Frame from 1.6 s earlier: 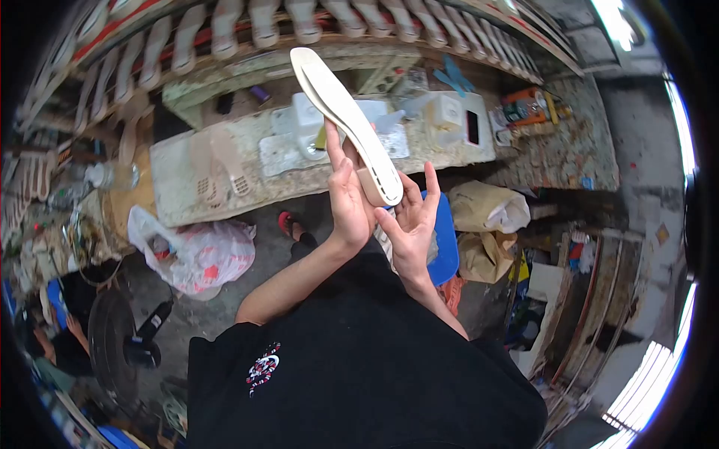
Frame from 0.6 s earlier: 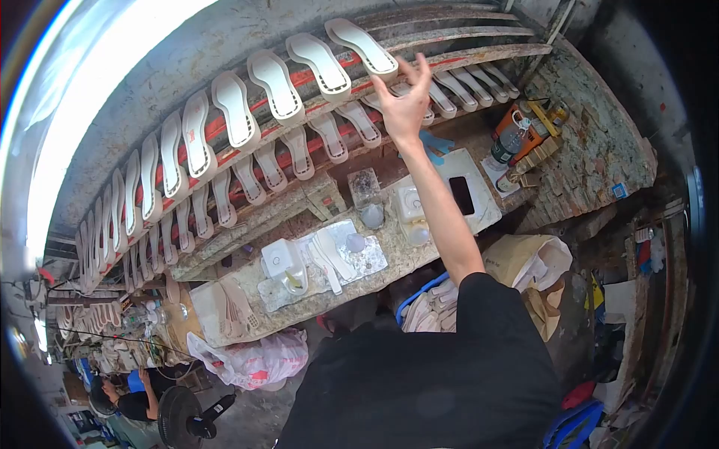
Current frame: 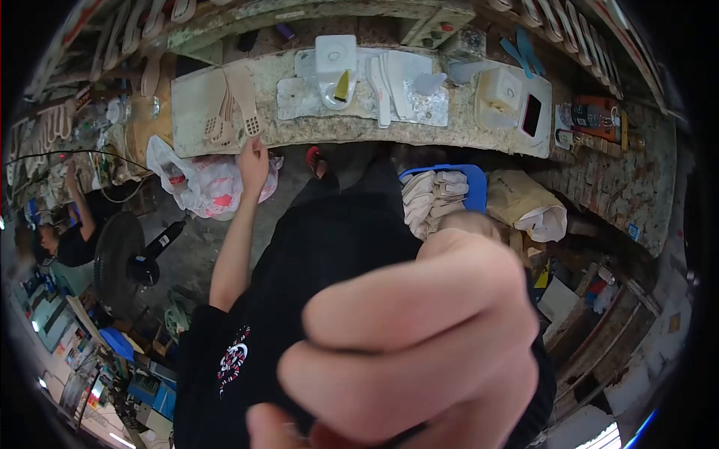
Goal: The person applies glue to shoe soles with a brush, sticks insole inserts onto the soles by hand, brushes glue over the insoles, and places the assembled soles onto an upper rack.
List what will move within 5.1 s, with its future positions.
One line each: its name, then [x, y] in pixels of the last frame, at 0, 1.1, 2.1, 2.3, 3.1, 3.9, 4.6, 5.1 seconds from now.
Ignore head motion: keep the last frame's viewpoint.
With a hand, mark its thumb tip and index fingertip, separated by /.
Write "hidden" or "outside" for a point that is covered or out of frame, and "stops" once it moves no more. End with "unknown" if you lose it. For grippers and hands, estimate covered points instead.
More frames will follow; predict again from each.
cream shoe sole with grid heel: [244, 99] [231, 138] [244, 147] [244, 146] [250, 140] [229, 143] [197, 130] [201, 130]
yellow-green glue brush: [342, 86] [345, 93] [342, 99] [342, 101] [288, 93] [244, 127] [239, 181] [243, 151]
left hand: [263, 141]/[257, 136] [224, 144]/[241, 125] [234, 151]/[248, 131] [233, 151]/[248, 131] [233, 148]/[256, 124] [197, 158]/[235, 125] [159, 153]/[196, 104] [170, 141]/[202, 102]
right hand: [321, 349]/[342, 345] [340, 93]/[344, 91] [337, 101]/[337, 96] [339, 103]/[340, 98] [278, 101]/[282, 94] [240, 135]/[228, 129] [234, 188]/[214, 175] [232, 161]/[219, 150]

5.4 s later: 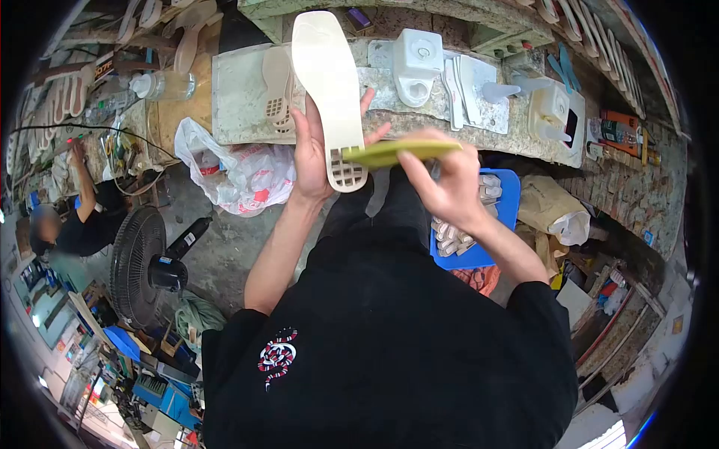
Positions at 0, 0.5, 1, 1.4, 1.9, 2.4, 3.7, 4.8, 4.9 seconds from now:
cream shoe sole with grid heel: [335, 101] [349, 112] [365, 125] [376, 141] [379, 137] [346, 108] [362, 125] [422, 76] [417, 81]
yellow-green glue brush: [400, 150] [448, 83] [431, 49] [430, 25] [436, 80] [395, 203] [449, 94] [427, 84] [427, 84]
right hand: [404, 155]/[398, 146] [451, 88]/[448, 79] [434, 55]/[436, 47] [433, 35]/[433, 26] [437, 87]/[438, 74] [409, 203]/[392, 189] [452, 95]/[453, 93] [457, 77]/[472, 64] [458, 78]/[473, 62]

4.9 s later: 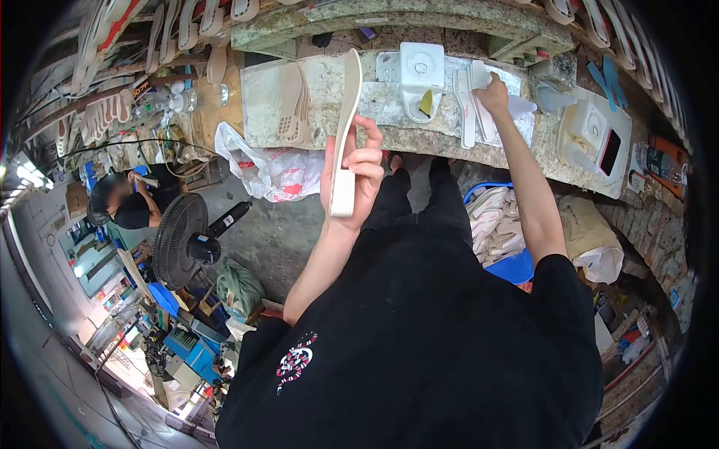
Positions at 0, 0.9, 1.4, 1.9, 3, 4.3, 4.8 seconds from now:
cream shoe sole with grid heel: [347, 132] [299, 145] [293, 143] [334, 131] [314, 131] [330, 163] [331, 163]
white insole with red lettering: hidden hidden hidden hidden [489, 93] [322, 164] [328, 165]
left hand: [330, 137]/[348, 108] [286, 149]/[306, 122] [277, 146]/[292, 122] [291, 142]/[342, 116] [292, 143]/[309, 116] [328, 213]/[338, 147] [331, 216]/[340, 148]
right hand: [473, 90]/[493, 72] [324, 269]/[312, 211] [423, 157]/[407, 150] [357, 245]/[376, 167] [482, 79]/[497, 78] [322, 138]/[306, 96] [336, 132]/[321, 92]

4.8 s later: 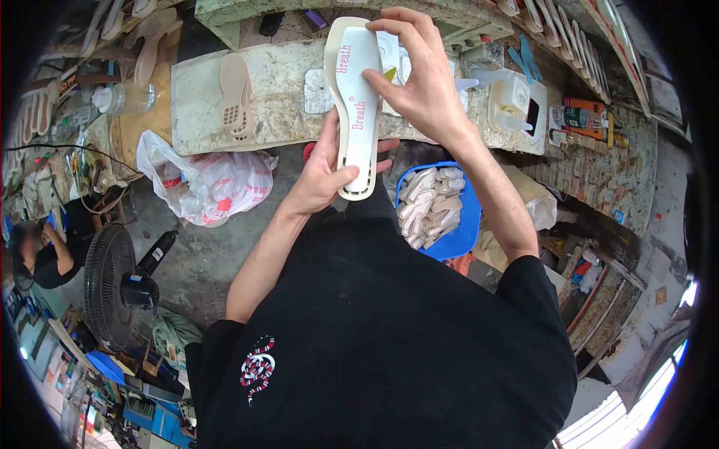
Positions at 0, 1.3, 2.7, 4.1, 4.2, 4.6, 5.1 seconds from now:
cream shoe sole with grid heel: [354, 110] [312, 126] [339, 131] [338, 119] [333, 113] [340, 126] [320, 135]
yellow-green glue brush: [389, 76] [386, 89] [376, 77] [383, 124] [360, 182] [435, 43] [387, 87]
white insole with red lettering: [358, 108] [312, 128] [340, 132] [340, 119] [335, 110] [342, 128] [321, 136]
left hand: [363, 166]/[354, 100] [318, 178]/[300, 122] [332, 180]/[327, 118] [298, 125]/[326, 98] [290, 116]/[327, 89] [296, 137]/[327, 107] [281, 157]/[305, 122]
right hand: [372, 72]/[377, 26] [389, 92]/[389, 88] [378, 85]/[376, 73] [387, 129]/[382, 113] [373, 187]/[359, 167] [439, 44]/[432, 48] [389, 89]/[397, 84]

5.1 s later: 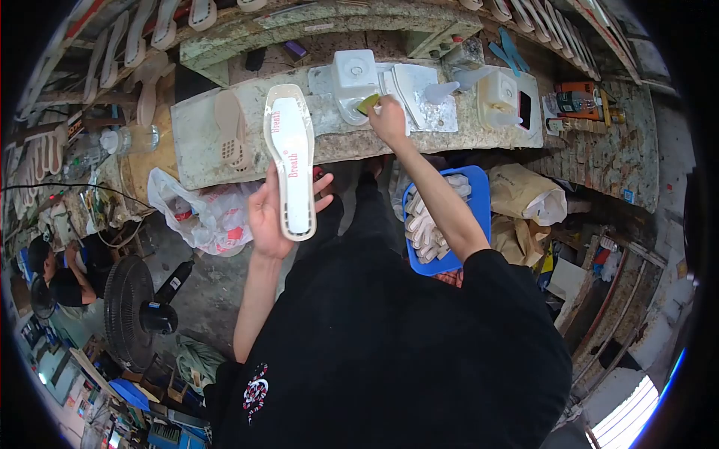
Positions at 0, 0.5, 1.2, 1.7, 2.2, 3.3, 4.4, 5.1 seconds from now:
cream shoe sole with grid heel: [292, 161] [472, 108] hidden hidden hidden hidden hidden hidden
cream shoe sole with grid heel: [230, 128] [230, 128] [230, 128] [230, 128] [230, 128] [230, 128] [330, 202] [268, 170]
white insole with red lettering: [293, 162] [474, 109] hidden hidden hidden hidden hidden hidden
left hand: [263, 184]/[284, 150] [447, 160]/[439, 93] [310, 202]/[312, 212] [338, 209]/[339, 218] [342, 200]/[346, 204] [312, 174]/[318, 182] [307, 207]/[296, 205] [252, 173]/[272, 146]
right hand: [371, 105]/[378, 99] [433, 199]/[496, 163] [623, 43]/[635, 55] [613, 37]/[631, 47] [608, 22]/[626, 31] [511, 112]/[515, 105] [302, 154]/[313, 181] [374, 105]/[376, 103]

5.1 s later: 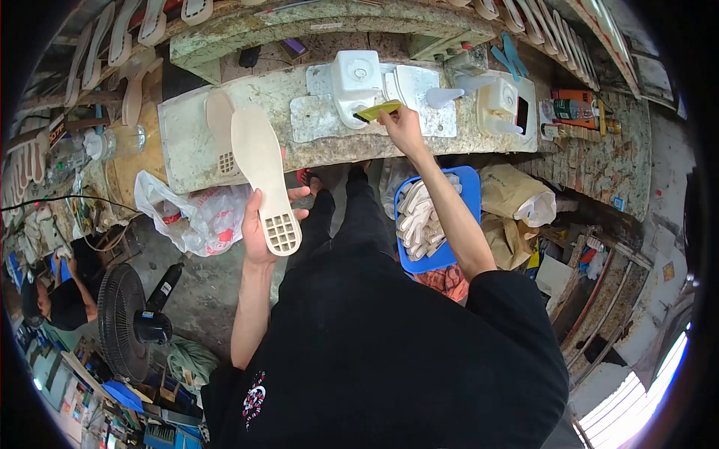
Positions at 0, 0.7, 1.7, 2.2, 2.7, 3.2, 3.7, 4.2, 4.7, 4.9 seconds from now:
cream shoe sole with grid heel: [265, 177] [268, 178] [291, 175] [306, 163] [301, 164] [292, 155] [261, 134] [264, 133] [270, 138] [261, 139]
yellow-green glue brush: [377, 111] [371, 112] [372, 120] [338, 111] [326, 111] [323, 139] [306, 210] [324, 188] [311, 250] [348, 217]
left hand: [255, 192]/[275, 160] [242, 189]/[273, 160] [266, 185]/[293, 160] [278, 176]/[302, 147] [260, 190]/[295, 152] [231, 189]/[282, 143] [190, 179]/[236, 117] [196, 167]/[241, 115] [215, 157]/[254, 117] [210, 167]/[244, 123]
right hand: [379, 112]/[381, 110] [372, 114]/[371, 109] [373, 123]/[371, 124] [343, 115]/[341, 110] [327, 126]/[324, 113] [327, 149]/[324, 135] [313, 215]/[298, 201] [325, 193]/[318, 180] [323, 245]/[303, 238] [347, 219]/[343, 214]

